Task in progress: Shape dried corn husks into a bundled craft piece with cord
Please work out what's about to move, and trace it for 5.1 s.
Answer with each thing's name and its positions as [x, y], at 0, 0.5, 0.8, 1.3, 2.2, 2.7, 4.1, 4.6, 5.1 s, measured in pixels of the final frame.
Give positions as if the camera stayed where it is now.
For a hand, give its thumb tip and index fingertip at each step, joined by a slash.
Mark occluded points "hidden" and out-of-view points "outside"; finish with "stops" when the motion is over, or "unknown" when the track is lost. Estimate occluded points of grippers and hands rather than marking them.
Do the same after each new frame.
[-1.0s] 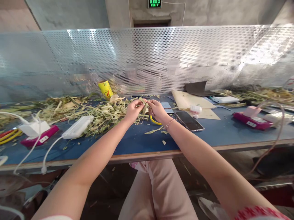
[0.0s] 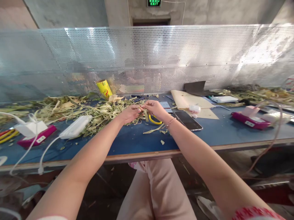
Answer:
small green corn husk bundle: [144, 111] [147, 110] [147, 109] [142, 109] [142, 106] [142, 108] [145, 106] [140, 102] [140, 104]
left hand: [141, 111]/[141, 110] [146, 107]/[143, 111] [148, 110]/[146, 112] [140, 102]/[139, 105] [143, 105]/[142, 108] [143, 107]/[142, 108] [145, 107]/[143, 106] [141, 105]/[140, 102] [138, 102]/[133, 102]
right hand: [140, 106]/[145, 108] [143, 105]/[147, 107] [144, 105]/[147, 108] [146, 110]/[139, 106] [143, 106]/[142, 109] [143, 108]/[144, 107] [143, 104]/[147, 107] [146, 101]/[146, 101] [141, 107]/[143, 106]

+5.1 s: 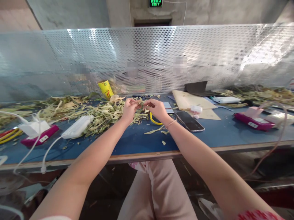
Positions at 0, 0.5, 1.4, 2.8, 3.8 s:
left hand: [140, 102]/[135, 102] [147, 106]/[146, 106] [145, 107]/[142, 108] [147, 108]/[142, 107] [145, 107]/[143, 109]
right hand: [143, 107]/[144, 106] [145, 104]/[146, 103] [149, 105]/[144, 104] [144, 105]/[146, 105] [144, 105]/[144, 105]

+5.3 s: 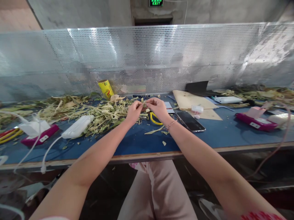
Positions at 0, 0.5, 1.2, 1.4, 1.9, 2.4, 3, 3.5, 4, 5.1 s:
left hand: [144, 104]/[142, 107] [144, 107]/[143, 108] [145, 110]/[146, 107] [146, 109]/[146, 106] [145, 110]/[141, 103] [143, 112]/[141, 103] [143, 108]/[140, 102] stops
right hand: [146, 104]/[146, 103] [145, 106]/[145, 106] [144, 106]/[148, 101] [144, 105]/[147, 105] [146, 106]/[146, 107] [146, 107]/[143, 111] [145, 105]/[145, 107] [147, 106]/[146, 106] [150, 106]/[149, 107] [150, 108]/[146, 108]

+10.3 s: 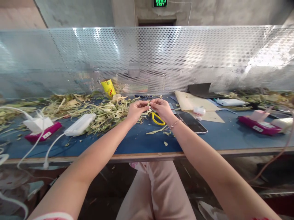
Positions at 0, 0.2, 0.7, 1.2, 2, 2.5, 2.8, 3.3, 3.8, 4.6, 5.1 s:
left hand: [151, 107]/[148, 103] [151, 106]/[147, 103] [149, 107]/[150, 104] [149, 107]/[149, 104] [147, 107]/[146, 105] [144, 109]/[144, 104] [143, 108]/[144, 106] [146, 106]/[146, 103] [146, 106]/[146, 103] [149, 108]/[148, 104] [149, 108]/[148, 105]
right hand: [149, 103]/[152, 103] [148, 103]/[149, 102] [148, 104]/[150, 101] [148, 104]/[149, 102] [148, 106]/[147, 104] [146, 110]/[145, 104] [147, 109]/[145, 104] [149, 110]/[145, 103] [148, 108]/[145, 103] [149, 105]/[146, 104] [150, 107]/[147, 105]

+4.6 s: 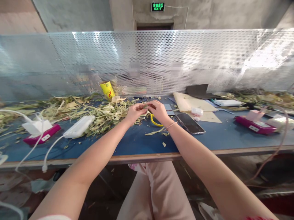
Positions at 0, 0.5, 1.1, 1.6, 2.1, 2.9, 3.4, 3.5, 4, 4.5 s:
right hand: [147, 107]/[145, 106] [148, 108]/[145, 107] [148, 108]/[146, 107] [148, 110]/[146, 109] [148, 108]/[146, 109] [149, 106]/[149, 108] [147, 102]/[148, 107] [145, 105]/[147, 106] [147, 106]/[149, 105] [148, 107]/[151, 105]

